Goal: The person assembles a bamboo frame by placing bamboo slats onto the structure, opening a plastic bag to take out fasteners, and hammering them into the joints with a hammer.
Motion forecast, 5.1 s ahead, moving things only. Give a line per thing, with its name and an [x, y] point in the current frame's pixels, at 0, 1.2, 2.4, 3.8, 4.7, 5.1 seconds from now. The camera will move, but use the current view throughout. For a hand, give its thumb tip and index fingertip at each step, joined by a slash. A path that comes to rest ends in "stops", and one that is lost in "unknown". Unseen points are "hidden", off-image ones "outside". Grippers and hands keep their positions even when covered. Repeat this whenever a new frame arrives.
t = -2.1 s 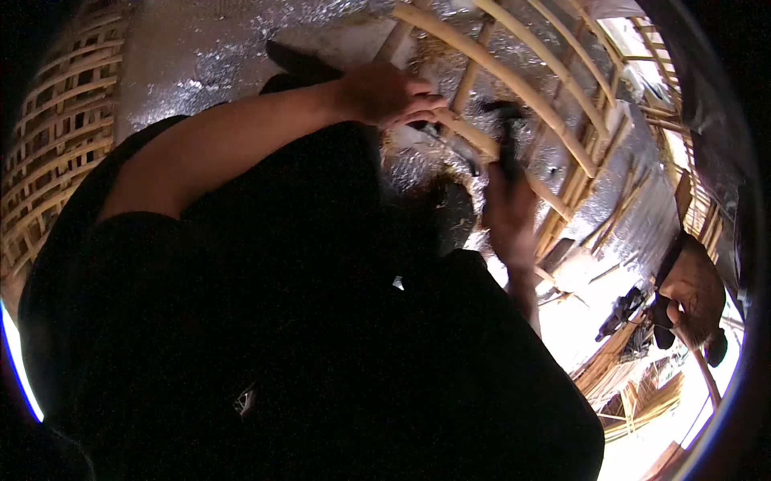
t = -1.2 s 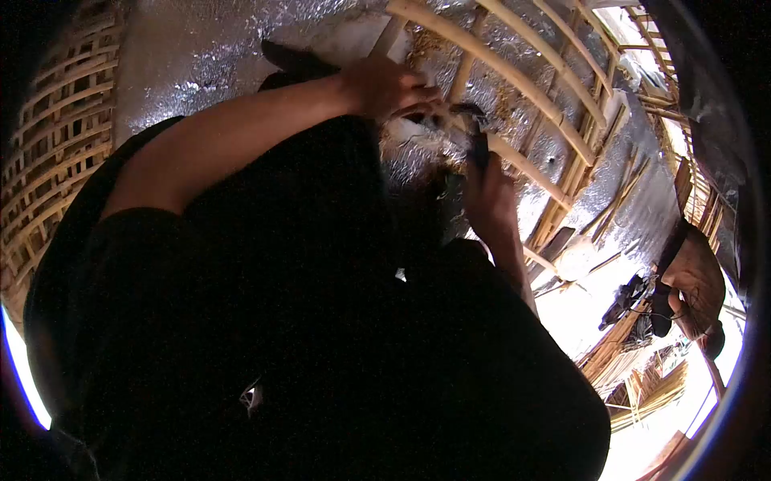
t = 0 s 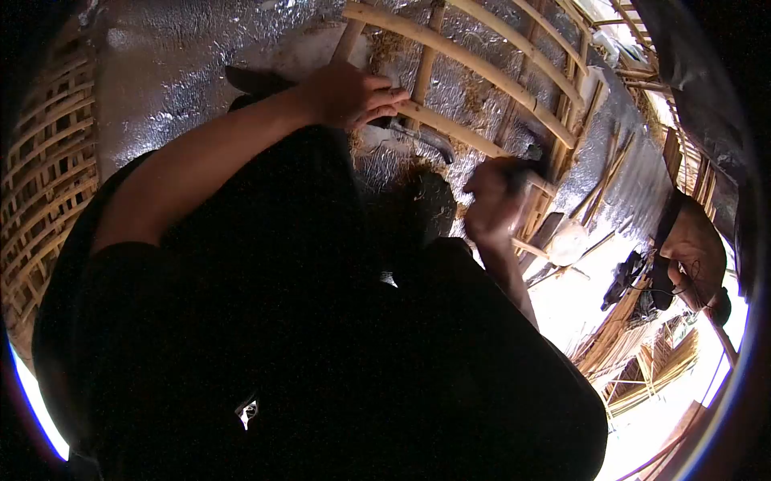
black claw hammer: [525, 168] [479, 123] [489, 204] [483, 299] stops
thick bamboo slat: [475, 64] [475, 64] [475, 64] [496, 146] stops
bamboo lattice frame: [496, 58] [496, 58] [496, 58] [483, 114] stops
left hand: [388, 113]/[403, 95] [382, 133]/[409, 96] [381, 175]/[401, 146] [442, 147]/[441, 86] [447, 149]/[458, 89] [464, 150]/[458, 86]
right hand: [462, 160]/[471, 159] [462, 155]/[474, 149] [439, 222]/[448, 210] [548, 231]/[560, 229] [543, 220]/[553, 215] [550, 219]/[552, 220]

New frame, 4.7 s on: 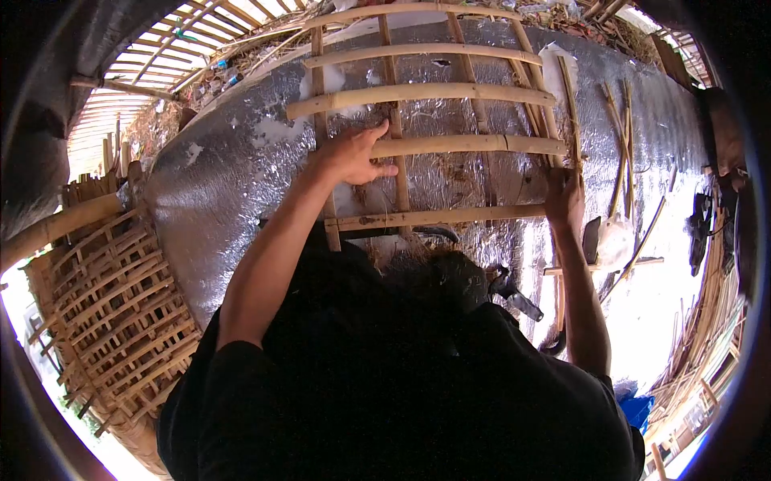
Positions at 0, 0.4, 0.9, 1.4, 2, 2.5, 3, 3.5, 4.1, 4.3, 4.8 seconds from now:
thick bamboo slat: [446, 144] [443, 144] [444, 143] [444, 143] [444, 143] [444, 143] [438, 142] [435, 147] [430, 155] [432, 156] [427, 165]
dark-bladed machete: [364, 232] [364, 232] [364, 232] [364, 232] [364, 232] [364, 232] [358, 229] [360, 212] [356, 198] stops
left hand: [395, 174]/[380, 121] [410, 166]/[377, 119] [370, 112]/[353, 99] [385, 125]/[372, 111] [387, 129]/[378, 120] [381, 131]/[368, 122] [408, 135]/[388, 138] [410, 137]/[387, 135] [413, 149]/[390, 145] [411, 150]/[390, 143] [394, 154]/[389, 148]
right hand: [552, 180]/[560, 169] [554, 175]/[561, 174] [562, 174]/[570, 170] [515, 207]/[525, 199] [496, 216]/[484, 222] [485, 231]/[494, 240] [429, 233]/[429, 201] [436, 203]/[435, 180] [426, 177]/[431, 131] [425, 175]/[411, 129] [425, 183]/[423, 157]

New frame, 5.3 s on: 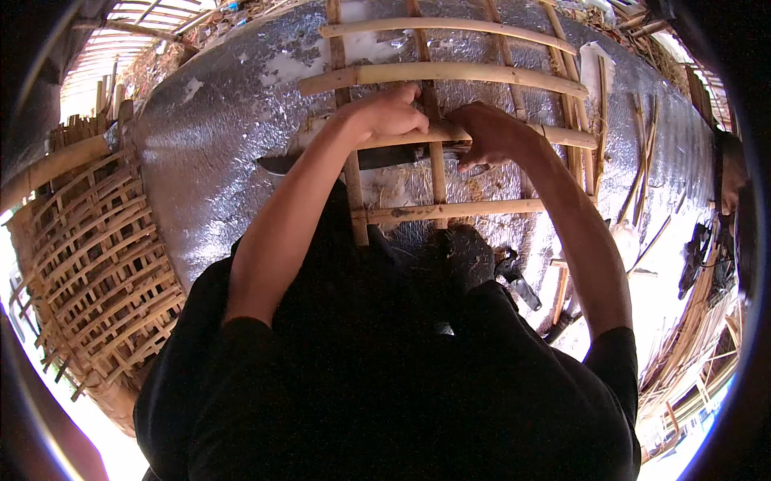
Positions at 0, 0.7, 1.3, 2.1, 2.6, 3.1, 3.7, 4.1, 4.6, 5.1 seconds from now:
thick bamboo slat: [451, 131] [456, 119] [461, 120] [469, 120] [462, 118] [483, 121] [492, 120] [460, 119] stops
dark-bladed machete: [367, 158] [336, 149] stops
small metal nail: hidden hidden hidden hidden hidden hidden hidden hidden [599, 230] [518, 178]
left hand: [427, 127]/[419, 100] [423, 117]/[415, 88] [397, 144]/[396, 105] [419, 136]/[421, 89] [423, 155]/[422, 89] [435, 148]/[432, 89] [431, 119]/[426, 109] [422, 125]/[420, 110] [448, 137]/[450, 116] [515, 192]/[521, 163]
right hand: [463, 171]/[453, 123] [454, 123]/[450, 104] [452, 118]/[450, 105] [461, 143]/[461, 104] [462, 127]/[462, 114] [481, 144]/[488, 118] [608, 257]/[609, 264] [611, 253]/[613, 254] [599, 236]/[597, 227] [527, 178]/[515, 171]

